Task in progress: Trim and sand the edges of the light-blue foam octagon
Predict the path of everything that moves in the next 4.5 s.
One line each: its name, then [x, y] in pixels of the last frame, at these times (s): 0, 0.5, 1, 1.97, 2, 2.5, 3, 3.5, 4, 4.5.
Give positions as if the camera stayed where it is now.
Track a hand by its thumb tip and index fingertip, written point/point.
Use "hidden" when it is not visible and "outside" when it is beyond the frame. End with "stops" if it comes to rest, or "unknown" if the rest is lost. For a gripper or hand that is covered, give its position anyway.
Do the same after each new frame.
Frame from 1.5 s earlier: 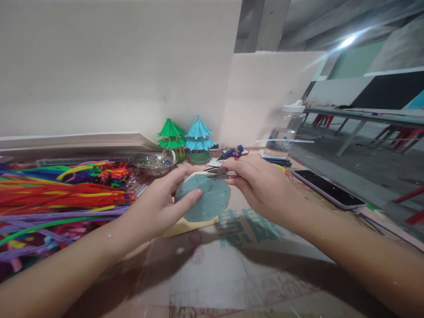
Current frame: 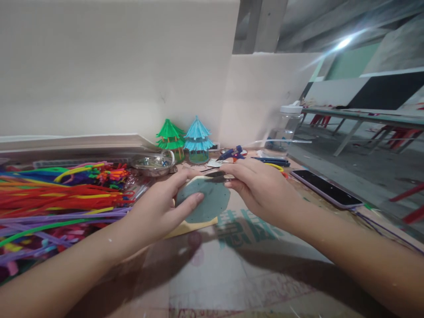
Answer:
light-blue foam octagon: [203, 199] [202, 200] [203, 200] [203, 201] [203, 201] [201, 196] [201, 196] [201, 196] [198, 194] [184, 184]
small metal snips: [219, 176] [218, 171] [216, 176] [217, 180] [217, 180] [221, 174] [220, 174] [220, 175] [227, 163] [232, 165]
left hand: [201, 193]/[207, 180] [201, 193]/[207, 183] [201, 195]/[206, 182] [202, 197]/[209, 182] [202, 197]/[209, 183] [199, 191]/[203, 179] [199, 190]/[203, 179] [198, 192]/[203, 179] [198, 189]/[201, 179] [181, 163]/[177, 170]
right hand: [227, 179]/[216, 175] [230, 174]/[218, 170] [227, 179]/[214, 174] [228, 180]/[215, 178] [228, 180]/[216, 178] [230, 176]/[220, 172] [229, 176]/[219, 172] [229, 178]/[219, 174] [234, 165]/[224, 162] [240, 170]/[230, 162]

